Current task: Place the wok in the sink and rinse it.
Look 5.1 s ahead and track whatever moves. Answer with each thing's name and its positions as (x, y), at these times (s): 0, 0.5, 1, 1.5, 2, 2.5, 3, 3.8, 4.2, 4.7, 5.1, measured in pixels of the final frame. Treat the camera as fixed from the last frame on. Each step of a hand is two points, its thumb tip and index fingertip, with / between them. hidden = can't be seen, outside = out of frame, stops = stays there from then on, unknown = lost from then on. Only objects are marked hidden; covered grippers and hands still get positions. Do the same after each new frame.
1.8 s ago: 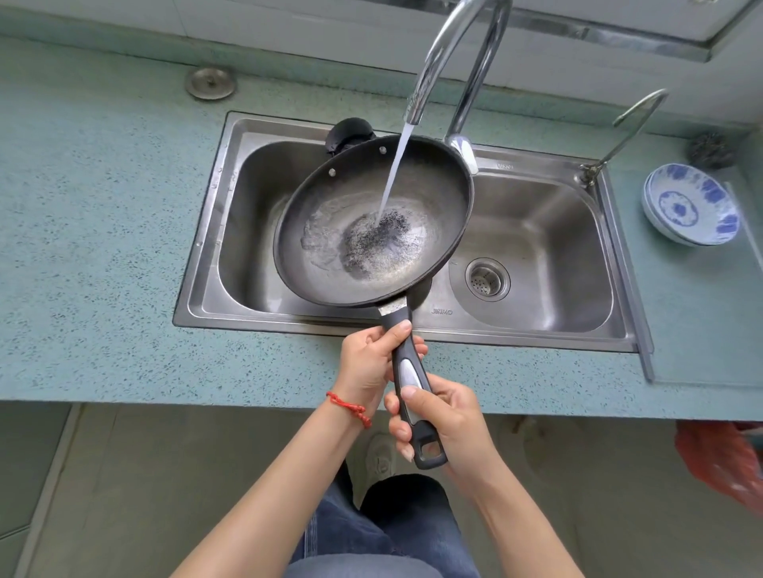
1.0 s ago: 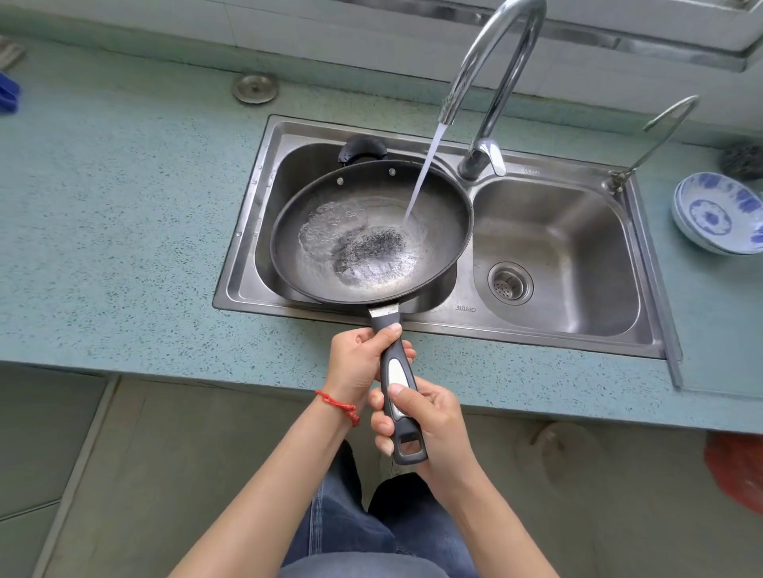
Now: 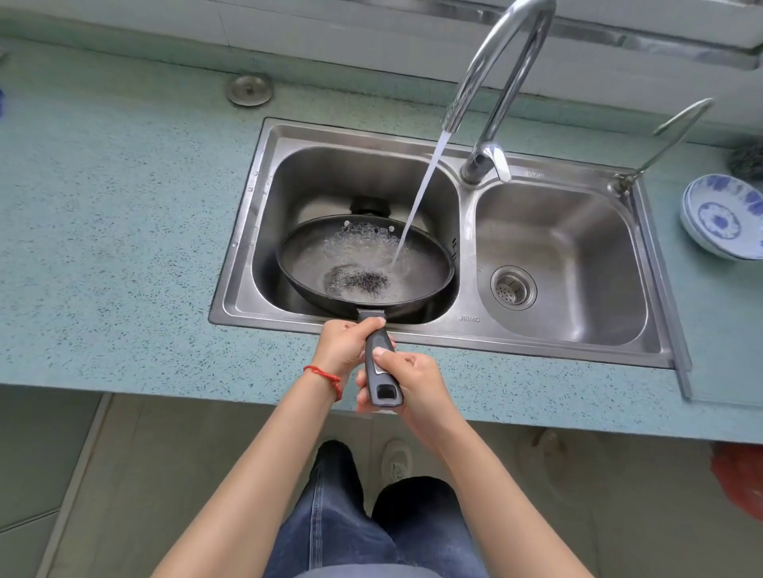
black wok with long handle: (366, 265) (364, 260) (380, 251) (384, 248) (380, 253) (367, 260) (361, 259) (343, 240) (338, 202) (338, 228) (325, 180)
left hand: (385, 320)/(385, 338) (388, 340)/(383, 351) (392, 336)/(382, 337) (392, 339)/(380, 333) (385, 338)/(385, 337) (382, 323)/(385, 339) (389, 330)/(388, 339) (389, 356)/(391, 363) (391, 344)/(393, 354) (391, 353)/(390, 364) (396, 339)/(402, 342)
right hand: (371, 350)/(360, 370) (412, 314)/(403, 335) (501, 185)/(489, 198) (494, 178)/(488, 185) (477, 193)/(469, 205) (375, 326)/(383, 343) (367, 363)/(369, 370) (354, 408)/(361, 416) (369, 398)/(373, 402) (365, 407)/(378, 424) (388, 414)/(389, 419)

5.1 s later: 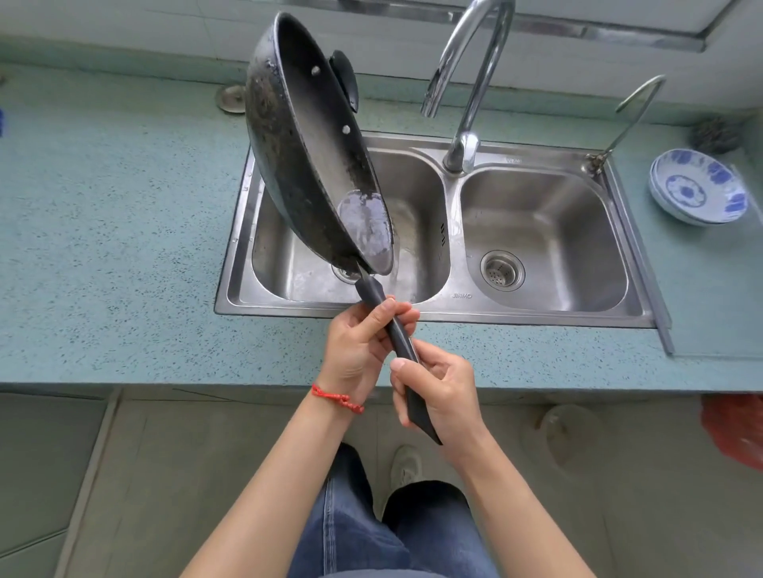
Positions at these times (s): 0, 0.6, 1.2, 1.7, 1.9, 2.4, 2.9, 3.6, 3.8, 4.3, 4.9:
black wok with long handle: (320, 155) (320, 130) (341, 132) (334, 132) (334, 131) (317, 125) (308, 140) (324, 156) (326, 163) (343, 202) (11, 450)
left hand: (393, 301)/(399, 302) (401, 298)/(395, 304) (398, 301)/(388, 309) (393, 299)/(381, 308) (393, 300)/(382, 309) (397, 295)/(405, 306) (400, 299)/(416, 307) (387, 299)/(398, 309) (398, 307)/(406, 313) (427, 326)/(442, 336) (272, 477)/(288, 471)
right hand: (391, 362)/(392, 367) (399, 354)/(394, 371) (393, 360)/(388, 379) (387, 358)/(380, 373) (387, 357)/(379, 372) (393, 353)/(393, 355) (385, 364)/(395, 339) (371, 360)/(384, 369) (385, 367)/(397, 376) (440, 395)/(453, 403) outside/(343, 567)

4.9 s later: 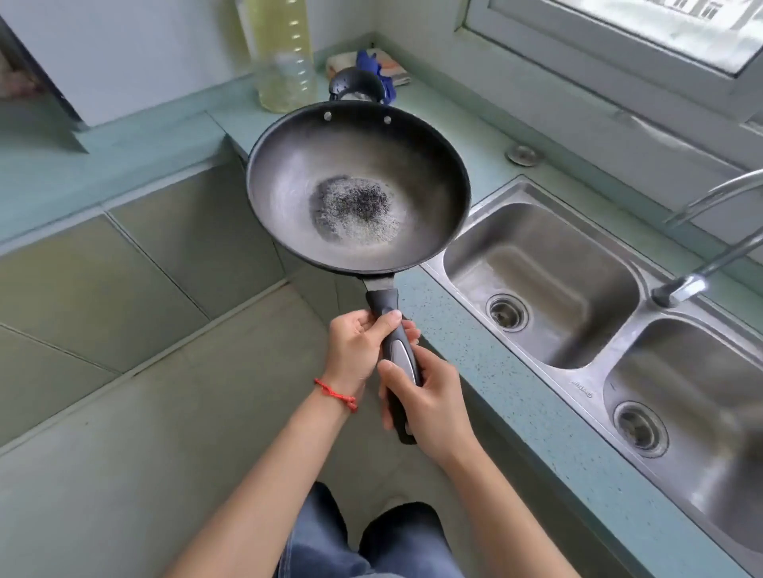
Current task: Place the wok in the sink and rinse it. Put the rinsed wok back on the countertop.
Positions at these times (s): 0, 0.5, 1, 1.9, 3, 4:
black wok with long handle: (358, 188) (53, 204) outside outside outside outside
left hand: (398, 313)/(404, 323) (163, 322)/(175, 331) (18, 326)/(42, 329) outside outside (28, 119)/(31, 125)
right hand: (382, 366)/(393, 385) (131, 378)/(143, 392) outside/(2, 383) outside outside (34, 121)/(40, 128)

